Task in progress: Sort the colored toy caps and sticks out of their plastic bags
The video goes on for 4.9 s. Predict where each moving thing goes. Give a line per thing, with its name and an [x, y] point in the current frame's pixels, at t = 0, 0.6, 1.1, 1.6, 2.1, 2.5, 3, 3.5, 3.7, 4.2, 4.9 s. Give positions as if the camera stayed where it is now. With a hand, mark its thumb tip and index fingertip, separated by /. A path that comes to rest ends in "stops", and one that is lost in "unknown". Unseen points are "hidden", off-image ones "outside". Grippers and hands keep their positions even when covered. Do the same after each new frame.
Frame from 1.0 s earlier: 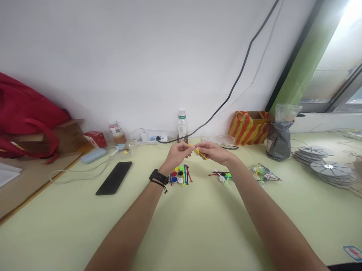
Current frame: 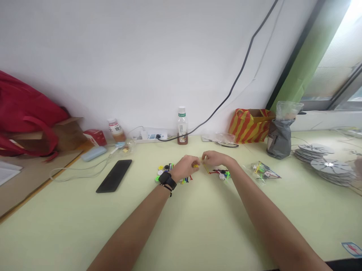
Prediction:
black toy cap: [223, 172] [224, 170] [225, 169] [204, 151] [199, 156] [199, 165] stops
black toy stick: [221, 170] [220, 170] [223, 168] [206, 154] [207, 154] [206, 164] stops
red toy cap: hidden hidden [216, 171] [216, 171] [216, 171] [218, 171] [221, 172] [222, 162] [213, 152] [196, 152] [196, 165]
red toy stick: [214, 172] [214, 172] [214, 172] [214, 172] [214, 172] [214, 172] [217, 172] [221, 161] [212, 152] [199, 150] [209, 159]
left hand: [200, 169]/[200, 167] [192, 175]/[195, 164] [192, 175]/[194, 162] [205, 153]/[203, 149] [202, 159]/[199, 160] [201, 169]/[202, 168] [199, 169]/[200, 166] [199, 166]/[200, 161] [201, 160]/[201, 154] [199, 154]/[197, 151] [200, 171]/[197, 169]
right hand: [206, 164]/[203, 162] [225, 176]/[224, 171] [230, 173]/[228, 169] [205, 154]/[203, 153] [203, 154]/[202, 155] [210, 165]/[209, 164] [223, 174]/[222, 170] [222, 166]/[224, 163] [209, 159]/[212, 152] [197, 153]/[195, 149] [207, 160]/[203, 158]

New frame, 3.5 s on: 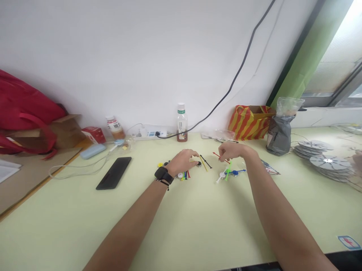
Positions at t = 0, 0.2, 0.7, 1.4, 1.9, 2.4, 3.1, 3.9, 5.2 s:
red toy cap: [222, 159] [213, 149] [195, 149] [196, 162] [196, 171] hidden hidden [194, 168] [194, 168]
red toy stick: [221, 157] [212, 148] [198, 146] [209, 155] [214, 161] stops
white toy cap: [222, 175] [222, 175] [222, 175] [222, 175] [222, 175] [222, 175] [222, 175] [219, 171] [199, 154]
white toy stick: [219, 179] [219, 179] [219, 179] [219, 179] [219, 179] [219, 179] [219, 179] [213, 173] [202, 151]
left hand: [198, 163]/[200, 158] [200, 157]/[201, 151] [198, 151]/[196, 148] [200, 168]/[196, 166] [198, 174]/[198, 170] [197, 170]/[196, 164] [197, 170]/[197, 165] [195, 158]/[195, 157] [201, 158]/[201, 155]
right hand: [221, 163]/[224, 160] [209, 156]/[212, 149] [197, 150]/[194, 146] [206, 157]/[203, 155] [212, 163]/[211, 159] [214, 164]/[213, 163] [203, 164]/[202, 163] [221, 175]/[220, 172] [201, 155]/[200, 152]

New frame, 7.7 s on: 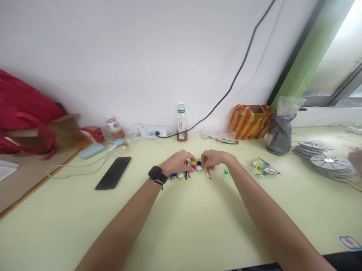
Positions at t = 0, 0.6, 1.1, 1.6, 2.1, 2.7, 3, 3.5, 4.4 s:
green toy cap: [227, 172] [227, 172] [228, 164] [227, 159] [222, 151] [216, 142] [201, 166] [198, 170] [195, 177]
green toy stick: [228, 175] [228, 175] [221, 163] [227, 160] [222, 152] [215, 142] [203, 162] [215, 161] [212, 166]
left hand: [195, 171]/[197, 163] [195, 166]/[195, 157] [195, 161]/[196, 155] [201, 168]/[203, 161] [200, 172]/[203, 165] [200, 160]/[200, 150] [204, 169]/[204, 165] [199, 183]/[199, 183] [195, 178]/[197, 180]
right hand: [203, 170]/[206, 166] [218, 166]/[216, 163] [229, 166]/[225, 165] [227, 159]/[225, 159] [224, 157]/[223, 156] [217, 145]/[220, 146] [204, 169]/[203, 167] [211, 162]/[206, 163] [212, 166]/[211, 167]

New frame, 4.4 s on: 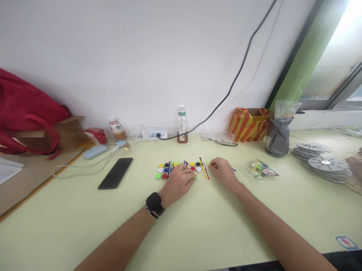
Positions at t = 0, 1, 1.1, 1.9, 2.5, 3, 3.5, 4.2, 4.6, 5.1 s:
green toy stick: [212, 167] hidden hidden [209, 171] [209, 171] [203, 170] hidden hidden hidden [199, 170]
blue toy cap: hidden [206, 172] [202, 176] [200, 178] [197, 174] stops
blue toy stick: [234, 169] [207, 174] [203, 179] [214, 163] [210, 170] [203, 168] [205, 168] hidden hidden [201, 170]
left hand: [195, 179]/[197, 180] [202, 181]/[205, 171] [201, 181]/[205, 175] [201, 184]/[204, 182] [198, 181]/[203, 173] [198, 181]/[202, 172] [187, 166]/[188, 163] [159, 159]/[162, 154] [159, 161]/[161, 155] [163, 164]/[165, 156]
right hand: [212, 167]/[211, 168] [211, 173]/[207, 172] [205, 178]/[203, 176] [220, 167]/[217, 169] [211, 169]/[207, 169] [207, 170]/[202, 168] [210, 169]/[206, 170] [197, 169]/[204, 159] [191, 171]/[199, 159] [200, 165]/[204, 154]

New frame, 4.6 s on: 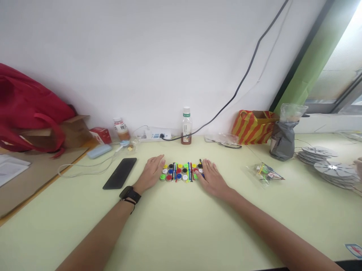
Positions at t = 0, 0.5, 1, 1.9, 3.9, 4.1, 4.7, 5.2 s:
clear plastic toy bag: [267, 173] [267, 173] [259, 171] [233, 167] [235, 138] [227, 140] [222, 143] [222, 143]
white toy cap: hidden hidden hidden hidden [218, 166] [215, 163] [203, 151] [214, 159]
white toy stick: hidden hidden hidden hidden [223, 164] [221, 161] [206, 153] [212, 157]
left hand: [164, 162]/[165, 156] [168, 165]/[169, 157] [166, 163]/[169, 156] [210, 158]/[211, 158] [221, 170]/[219, 166] [218, 165]/[216, 164] [212, 151]/[206, 153] [218, 162]/[215, 159]
right hand: [196, 173]/[203, 161] [205, 167]/[208, 156] [260, 165]/[266, 172] [233, 154]/[235, 155] [240, 132]/[241, 131] [233, 138]/[234, 140] [225, 172]/[217, 165] [215, 159]/[213, 157]

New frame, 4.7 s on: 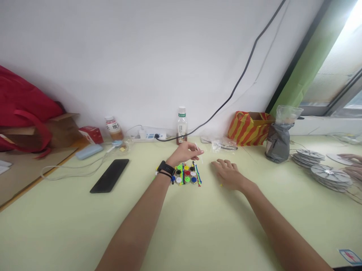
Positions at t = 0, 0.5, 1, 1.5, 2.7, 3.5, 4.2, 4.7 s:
white toy cap: [198, 153] [208, 162] [206, 165] [205, 168] hidden hidden hidden hidden
white toy stick: [200, 157] [206, 160] [213, 166] [216, 171] stops
blue toy cap: [233, 169] [233, 169] [233, 169] [238, 167] [235, 154] [211, 163] [208, 169] [209, 170]
blue toy stick: [225, 165] [225, 165] [225, 165] [236, 162] [234, 150] [221, 158] [217, 168] [217, 168]
yellow cap-and-stick top: [219, 176] [219, 176] [219, 176] [219, 176] [219, 176] [225, 176] [232, 176] [233, 163]
left hand: [207, 153]/[201, 155] [212, 165]/[210, 161] [209, 171]/[207, 168] [206, 173]/[206, 169] [203, 170]/[202, 169] [216, 169]/[214, 168] [208, 172]/[208, 167] [210, 171]/[207, 167]
right hand: [220, 174]/[212, 167] [210, 161]/[208, 160] [214, 168]/[210, 166] [239, 162]/[242, 164] [235, 156]/[233, 154] [220, 162]/[216, 162] [232, 174]/[230, 174] [226, 162]/[224, 159]

